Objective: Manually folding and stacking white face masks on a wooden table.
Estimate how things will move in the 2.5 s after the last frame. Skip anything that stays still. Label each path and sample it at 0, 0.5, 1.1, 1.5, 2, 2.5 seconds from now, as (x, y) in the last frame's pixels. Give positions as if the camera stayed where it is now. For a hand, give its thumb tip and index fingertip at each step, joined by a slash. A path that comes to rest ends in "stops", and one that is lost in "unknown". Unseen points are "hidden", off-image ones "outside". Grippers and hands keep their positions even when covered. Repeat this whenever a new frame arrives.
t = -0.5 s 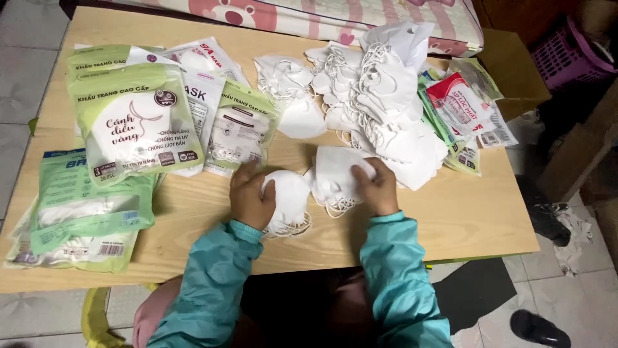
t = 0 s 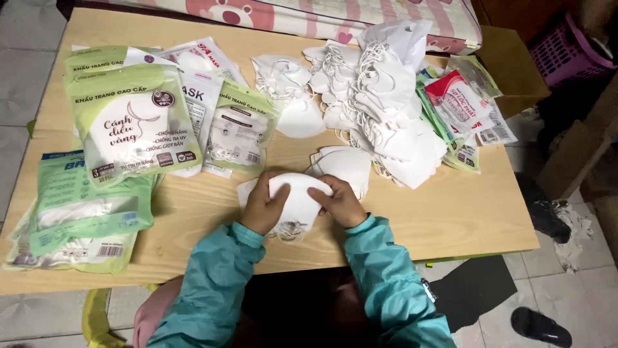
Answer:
white face mask: (346, 170) (346, 170) (344, 168) (343, 168) (297, 183) (291, 183)
left hand: (286, 184)/(284, 175) (275, 184)/(289, 176) (273, 183)/(285, 175) (274, 183)/(285, 176) (289, 185)/(291, 178) (273, 184)/(281, 173)
right hand: (313, 188)/(313, 185) (348, 186)/(350, 174) (345, 182)/(350, 172) (342, 179)/(346, 172) (296, 210)/(296, 200) (340, 182)/(342, 175)

